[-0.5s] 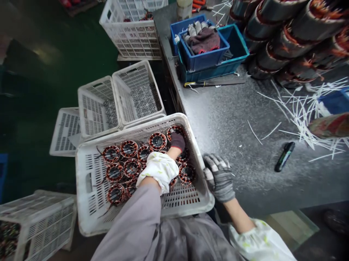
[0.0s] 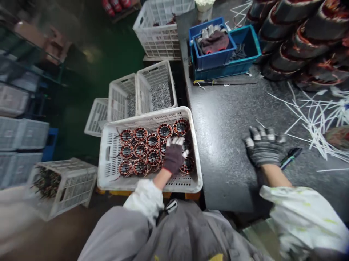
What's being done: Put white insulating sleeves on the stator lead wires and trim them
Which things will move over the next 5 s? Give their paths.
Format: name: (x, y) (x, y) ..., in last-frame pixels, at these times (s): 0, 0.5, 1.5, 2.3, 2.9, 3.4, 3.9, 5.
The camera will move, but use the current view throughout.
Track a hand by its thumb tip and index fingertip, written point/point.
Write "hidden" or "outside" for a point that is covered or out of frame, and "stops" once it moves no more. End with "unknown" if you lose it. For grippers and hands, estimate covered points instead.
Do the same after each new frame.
cup of white insulating sleeves: (338, 138) (338, 138) (338, 138) outside outside outside hidden outside
short stack of stators with lead wires: outside outside outside outside (324, 71) (285, 104) (280, 106) (298, 120)
black and green marker: (290, 157) hidden hidden hidden hidden hidden hidden outside
left hand: (185, 153)/(183, 143) (209, 222)/(207, 206) (307, 107)/(302, 94) outside outside (340, 108)/(311, 100) (332, 110)/(302, 110) outside/(340, 118)

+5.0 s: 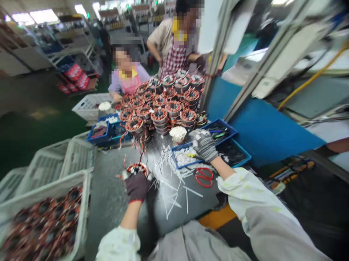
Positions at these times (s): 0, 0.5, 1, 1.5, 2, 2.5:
loose pile of white sleeves: (169, 174) (169, 174) (169, 174) (163, 167) (169, 161) (171, 166)
left hand: (150, 175)/(144, 174) (169, 196)/(163, 184) (149, 201)/(144, 193) (169, 187)/(166, 174) (150, 184)/(144, 182) (150, 181)/(143, 182)
right hand: (195, 146)/(191, 138) (181, 217)/(174, 214) (179, 205)/(174, 200) (187, 187)/(181, 179) (158, 180)/(157, 173) (193, 136)/(196, 130)

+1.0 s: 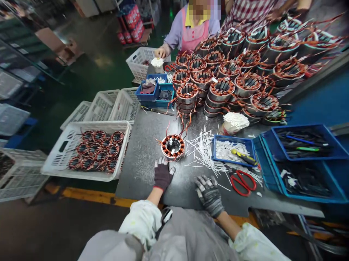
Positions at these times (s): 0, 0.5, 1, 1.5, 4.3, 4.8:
loose pile of white sleeves: (204, 152) (204, 150) (204, 144) (206, 147) stops
left hand: (172, 171)/(169, 162) (201, 172)/(203, 159) (180, 159)/(175, 154) (182, 156)/(174, 153) unknown
right hand: (200, 190)/(196, 183) (214, 179)/(210, 168) (186, 158)/(186, 150) (262, 130)/(270, 123) unknown

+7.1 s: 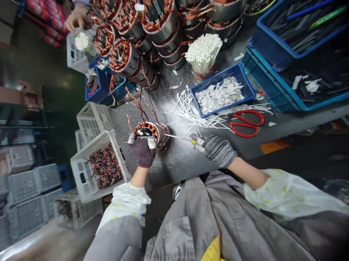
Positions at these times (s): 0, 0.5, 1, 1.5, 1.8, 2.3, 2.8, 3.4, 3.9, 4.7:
short stack of stators with lead wires: (150, 136) (150, 135) (150, 133) (150, 133) (150, 131) (148, 132) (126, 130) (111, 127) stops
stack of stators with lead wires: (130, 62) (130, 62) (130, 62) (130, 62) (130, 62) (130, 62) (130, 62) (128, 70) (133, 99) (149, 131)
yellow-handled long blade tool: (195, 142) (189, 133) (192, 144) (191, 143) (190, 144) (175, 143) (178, 141) (194, 136) (192, 135) (193, 133)
left hand: (151, 141)/(153, 143) (150, 141)/(152, 143) (150, 137)/(151, 139) (151, 137)/(152, 139) (151, 136)/(152, 140) (150, 134)/(152, 137) (140, 133)/(135, 134) (130, 76)/(125, 65) (142, 96)/(137, 95) (148, 148)/(147, 136)
right hand: (192, 147)/(189, 139) (186, 137)/(184, 135) (195, 147)/(191, 139) (193, 146)/(189, 140) (192, 147)/(188, 141) (176, 144)/(175, 146) (179, 142)/(177, 139) (194, 137)/(195, 135) (192, 136)/(191, 133) (193, 135)/(192, 131)

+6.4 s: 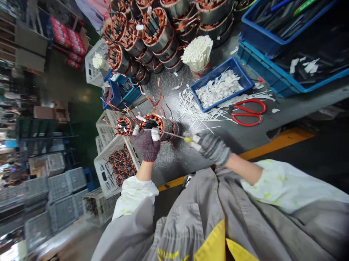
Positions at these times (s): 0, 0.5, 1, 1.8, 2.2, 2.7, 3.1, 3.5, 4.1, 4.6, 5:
stack of stators with lead wires: (156, 128) (156, 126) (156, 127) (156, 125) (156, 122) (155, 122) (156, 122) (152, 125) (125, 111) (119, 109) (119, 109)
stack of stators with lead wires: (165, 46) (165, 46) (165, 46) (165, 46) (165, 46) (165, 46) (165, 46) (165, 46) (165, 46) (161, 50) (158, 62)
single stator with lead wires: (157, 29) (157, 29) (157, 29) (157, 29) (157, 29) (157, 29) (157, 29) (157, 29) (157, 29) (153, 34) (152, 50)
yellow-handled long blade tool: (188, 139) (193, 132) (199, 140) (201, 145) (198, 140) (195, 138) (198, 137) (196, 132) (194, 126) (193, 122) (193, 120)
left hand: (153, 131)/(157, 134) (153, 131)/(156, 135) (170, 131)/(160, 129) (169, 122)/(158, 127) (168, 118)/(158, 125) (169, 118)/(158, 125) (169, 118)/(159, 125) (164, 128)/(155, 126) (130, 111)/(126, 111) (160, 40)/(152, 32) (161, 44)/(154, 51)
right hand: (188, 141)/(185, 140) (190, 135)/(186, 131) (206, 144)/(198, 137) (198, 146)/(195, 140) (200, 143)/(195, 137) stops

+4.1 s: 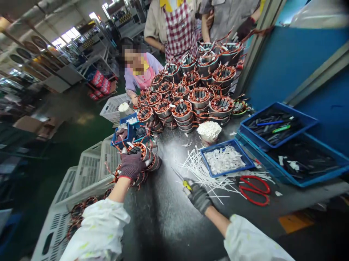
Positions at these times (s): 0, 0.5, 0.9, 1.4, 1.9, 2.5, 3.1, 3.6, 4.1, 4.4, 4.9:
stack of stators with lead wires: (184, 118) (184, 119) (181, 126) (176, 150) (183, 136) (181, 132) (173, 143) (170, 155) (167, 168) (167, 176) (171, 179)
single stator with lead wires: (182, 109) (182, 109) (179, 117) (170, 146) (158, 135) (166, 114) stops
yellow-handled long blade tool: (206, 190) (204, 183) (204, 181) (205, 182) (206, 183) (206, 181) (208, 180) (207, 180) (207, 181) (207, 181) (216, 192)
left hand: (150, 161)/(144, 159) (190, 117)/(185, 111) (191, 120)/(183, 121) (181, 149)/(171, 155) (163, 132)/(161, 139) (179, 143)/(179, 136) (178, 152)/(173, 149) unknown

